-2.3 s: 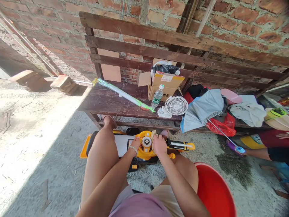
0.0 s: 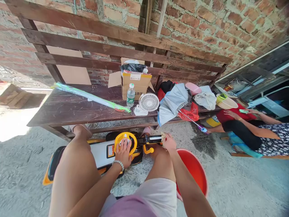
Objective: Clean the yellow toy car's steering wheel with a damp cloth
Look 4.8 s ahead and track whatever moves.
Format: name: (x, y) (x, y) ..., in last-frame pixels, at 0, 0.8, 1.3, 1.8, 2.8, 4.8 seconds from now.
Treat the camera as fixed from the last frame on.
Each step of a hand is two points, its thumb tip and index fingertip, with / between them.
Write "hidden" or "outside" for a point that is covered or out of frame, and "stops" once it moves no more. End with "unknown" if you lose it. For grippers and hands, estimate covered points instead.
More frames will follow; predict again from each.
yellow cloth: (163, 140) (176, 138) (166, 138) (159, 143) (159, 146) (161, 137)
right hand: (165, 138)/(163, 134) (179, 138)/(179, 134) (171, 137)/(170, 134) (155, 140)/(157, 136) (158, 143)/(162, 135) (159, 135)/(162, 130)

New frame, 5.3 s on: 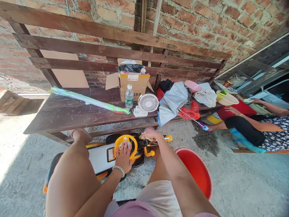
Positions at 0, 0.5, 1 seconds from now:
yellow cloth: (148, 137) (163, 141) hidden
right hand: (142, 137)/(147, 138) (154, 137)/(157, 137) unknown

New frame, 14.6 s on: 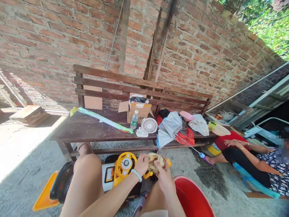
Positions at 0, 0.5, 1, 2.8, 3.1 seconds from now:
yellow cloth: (155, 163) (135, 170) (144, 161) (135, 172) (138, 168)
left hand: (149, 154)/(149, 159) (135, 159)/(133, 160) (133, 155)/(134, 155) (127, 161)/(123, 165) (109, 142)/(107, 143)
right hand: (157, 161)/(162, 156) (147, 165)/(148, 164) (167, 149)/(161, 147) (145, 165)/(143, 161) (163, 146)/(163, 147)

